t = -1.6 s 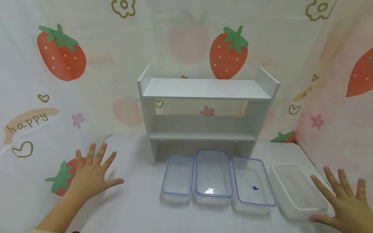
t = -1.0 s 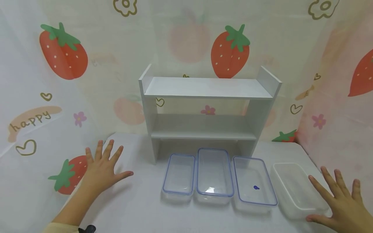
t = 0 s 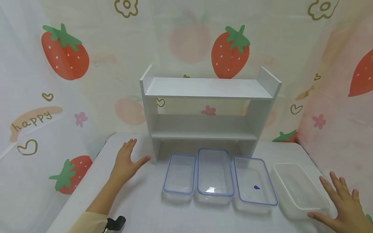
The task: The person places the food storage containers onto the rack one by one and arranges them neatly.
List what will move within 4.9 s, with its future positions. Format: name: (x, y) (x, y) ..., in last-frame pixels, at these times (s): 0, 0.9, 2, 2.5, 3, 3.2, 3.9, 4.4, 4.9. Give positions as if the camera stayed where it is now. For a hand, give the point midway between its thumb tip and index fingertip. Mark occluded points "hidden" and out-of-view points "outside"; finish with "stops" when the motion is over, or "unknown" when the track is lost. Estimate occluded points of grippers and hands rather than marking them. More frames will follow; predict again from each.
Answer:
clear container with white lid: (299, 191) (299, 191) (299, 191) (299, 191) (298, 191) (297, 190) (298, 188) (302, 184) (305, 176)
left hand: (144, 146) (151, 143) (155, 144) stops
right hand: (302, 190) (307, 185) (304, 190) (301, 191) (298, 190) (297, 190) (300, 188) (305, 185) (308, 180)

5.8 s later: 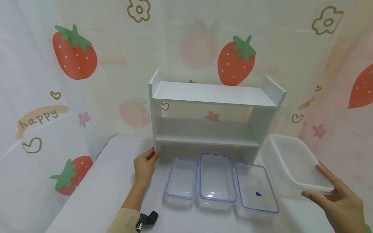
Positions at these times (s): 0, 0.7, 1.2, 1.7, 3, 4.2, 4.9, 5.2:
clear container with white lid: (297, 167) (283, 154) (276, 148) (267, 135) (249, 102) (220, 89) (206, 82) (200, 80)
right hand: (301, 175) (290, 162) (283, 156) (276, 144) (257, 109) (226, 93) (209, 84) (203, 81)

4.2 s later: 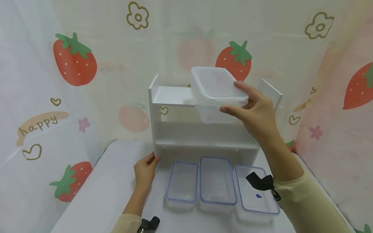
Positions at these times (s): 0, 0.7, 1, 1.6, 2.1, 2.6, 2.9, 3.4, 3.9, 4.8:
clear container with white lid: (218, 93) (203, 86) (198, 84) (188, 83) (184, 83) (180, 83) stops
right hand: (223, 97) (206, 88) (201, 85) (190, 84) (186, 84) (182, 83) (181, 84) (180, 83) (185, 84) (192, 99)

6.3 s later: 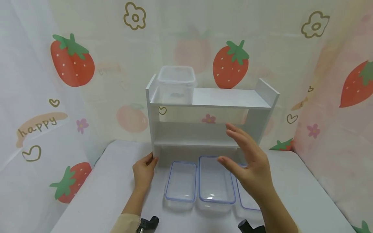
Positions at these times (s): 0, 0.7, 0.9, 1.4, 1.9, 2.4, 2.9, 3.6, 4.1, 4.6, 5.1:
right hand: (218, 146) (234, 162) (238, 167) (249, 177) (253, 183) (252, 191) (252, 193) (251, 194) (252, 194) stops

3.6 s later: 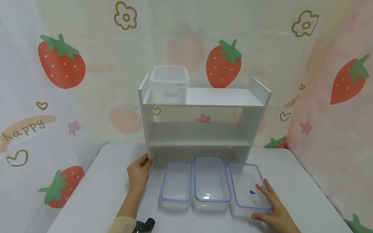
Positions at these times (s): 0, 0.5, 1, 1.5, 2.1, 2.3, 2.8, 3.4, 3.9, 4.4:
clear blue-rimmed container with blue valve: (250, 189) (250, 188) (252, 188) (252, 187) (255, 184) (255, 183) (252, 179) (253, 171) (256, 164) (256, 158)
right hand: (247, 193) (248, 193) (249, 191) (250, 191) (254, 189) (254, 188) (253, 185) (255, 179) (261, 173) (261, 166)

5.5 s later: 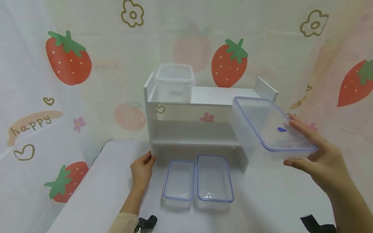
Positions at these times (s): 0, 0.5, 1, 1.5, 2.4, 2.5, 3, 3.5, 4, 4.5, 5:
clear blue-rimmed container with blue valve: (270, 131) (270, 116) (267, 104) (260, 94) (248, 91) (247, 91) (244, 86) stops
right hand: (278, 142) (279, 126) (275, 111) (268, 100) (252, 93) (251, 93) (247, 88) stops

